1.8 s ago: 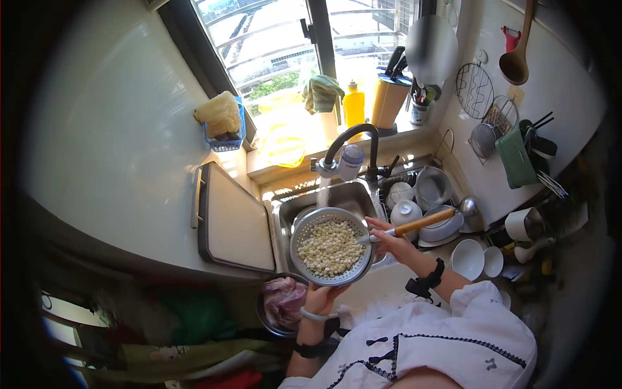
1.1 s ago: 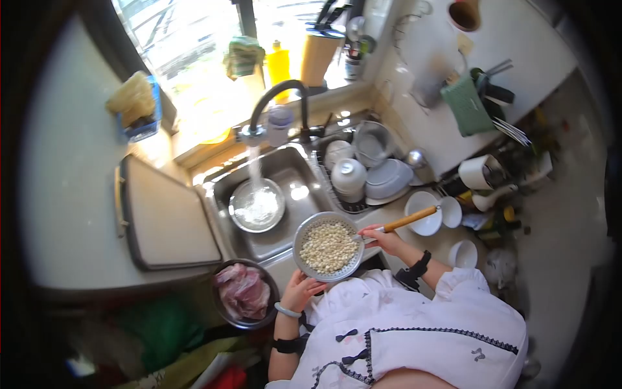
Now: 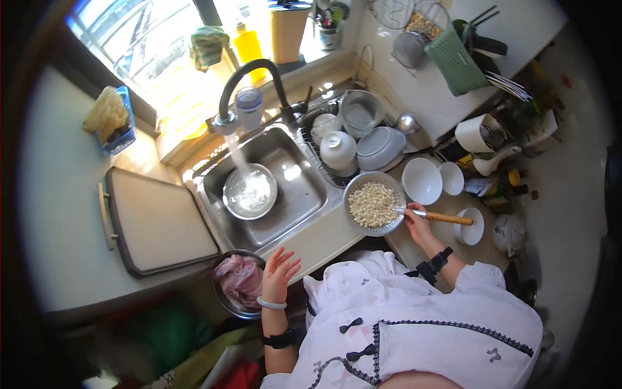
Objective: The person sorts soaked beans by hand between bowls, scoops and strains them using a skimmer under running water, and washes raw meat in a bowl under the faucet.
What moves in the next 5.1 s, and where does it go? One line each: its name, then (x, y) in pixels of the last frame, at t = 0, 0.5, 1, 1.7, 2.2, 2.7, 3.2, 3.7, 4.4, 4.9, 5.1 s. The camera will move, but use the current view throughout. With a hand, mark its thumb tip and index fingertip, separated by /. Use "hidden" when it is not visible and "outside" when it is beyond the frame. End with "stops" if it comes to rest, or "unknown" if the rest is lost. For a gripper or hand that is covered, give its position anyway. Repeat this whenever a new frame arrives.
large steel bowl: (242, 284) (242, 284) (242, 284) (251, 281) (258, 241) (241, 182) (242, 176) (265, 156) (246, 171) (251, 170) (254, 163)
piece of raw meat: (240, 279) (240, 279) (240, 279) (244, 281) (254, 238) (254, 182) (256, 185) stops
left hand: (287, 263)/(282, 248) (266, 274)/(262, 262) (247, 291)/(242, 280) (248, 310)/(241, 310) (244, 264)/(236, 267) (224, 190)/(225, 191) (221, 177)/(216, 181) (241, 172)/(236, 168) (230, 194)/(225, 187) (233, 188)/(227, 189) (235, 166)/(231, 168)
right hand: (406, 210)/(411, 205) (395, 211)/(393, 208) (397, 211)/(394, 219) (349, 232)/(341, 235) (378, 217)/(367, 220) (390, 234)/(378, 228) (392, 226)/(380, 217) (396, 230)/(386, 222) (409, 223)/(400, 216) (418, 218)/(409, 211) (420, 217)/(411, 210)

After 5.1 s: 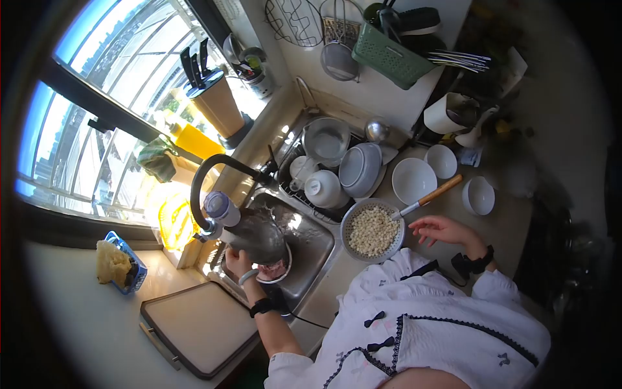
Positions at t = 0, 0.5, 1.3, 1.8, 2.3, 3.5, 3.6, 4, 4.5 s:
metal skimmer with wooden handle: (373, 230) (373, 230) (373, 230) (373, 230) (373, 230) (371, 175) (372, 179) (365, 193) (362, 200)
small steel bowl: hidden hidden hidden hidden hidden (369, 237) (367, 240) (284, 268) (251, 282)
large steel bowl: (255, 238) (242, 238) (239, 287) (278, 319) (297, 329) stops
soaked white beans: (372, 230) (372, 230) (372, 230) (372, 230) (372, 230) (370, 176) (371, 180) (363, 195) (361, 201)
left hand: (240, 252)/(237, 255) (238, 244)/(237, 244) (251, 309)/(254, 313) (286, 344)/(288, 351) (303, 352)/(304, 358) (361, 255)/(360, 258) (357, 254)/(358, 257) (280, 279)/(281, 285) (252, 297)/(256, 302)
right hand: (420, 231)/(411, 226) (440, 207)/(436, 200) (428, 208)/(423, 197) (428, 241)/(426, 239) (424, 201)/(417, 204) (452, 160)/(439, 168) (452, 162)/(439, 169) (441, 169)/(428, 177) (435, 173)/(424, 181)

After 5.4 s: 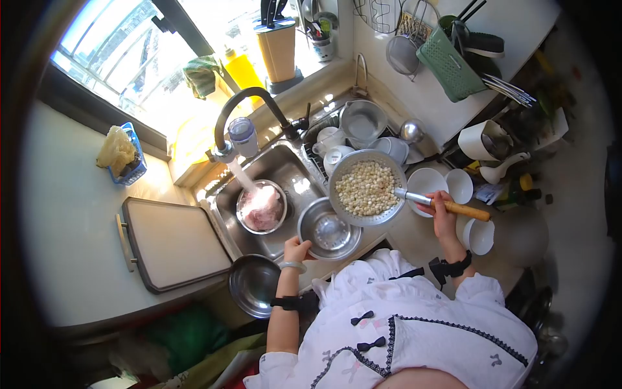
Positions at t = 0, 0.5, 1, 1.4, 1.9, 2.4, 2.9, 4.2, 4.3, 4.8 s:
metal skimmer with wooden handle: (368, 188) (350, 214) (350, 220) (348, 229) (348, 225) (359, 198) (359, 217) (278, 225) (257, 251) (249, 292)
small steel bowl: (328, 230) (349, 233) (349, 233) (349, 233) (349, 233) (349, 232) (356, 231) (429, 247) (429, 247) hidden
soaked white beans: (366, 189) (349, 214) (350, 232) (349, 236) (348, 242) (349, 233) (355, 235) (429, 248) (429, 248) hidden
left hand: (309, 241)/(312, 240) (315, 237)/(307, 226) (305, 222)/(320, 214) (303, 223)/(320, 215) (303, 224)/(320, 217) (327, 245)/(324, 232) (330, 241)/(330, 234) (315, 262)/(320, 249) (295, 278)/(299, 266) (277, 311)/(281, 308)
right hand: (439, 192)/(429, 196) (407, 213)/(403, 215) (403, 242)/(402, 240) (397, 262)/(399, 255) (399, 260)/(399, 254) (422, 224)/(417, 223) (406, 266)/(408, 262) (341, 226)/(338, 225) (308, 242)/(306, 241) (306, 267)/(286, 258)

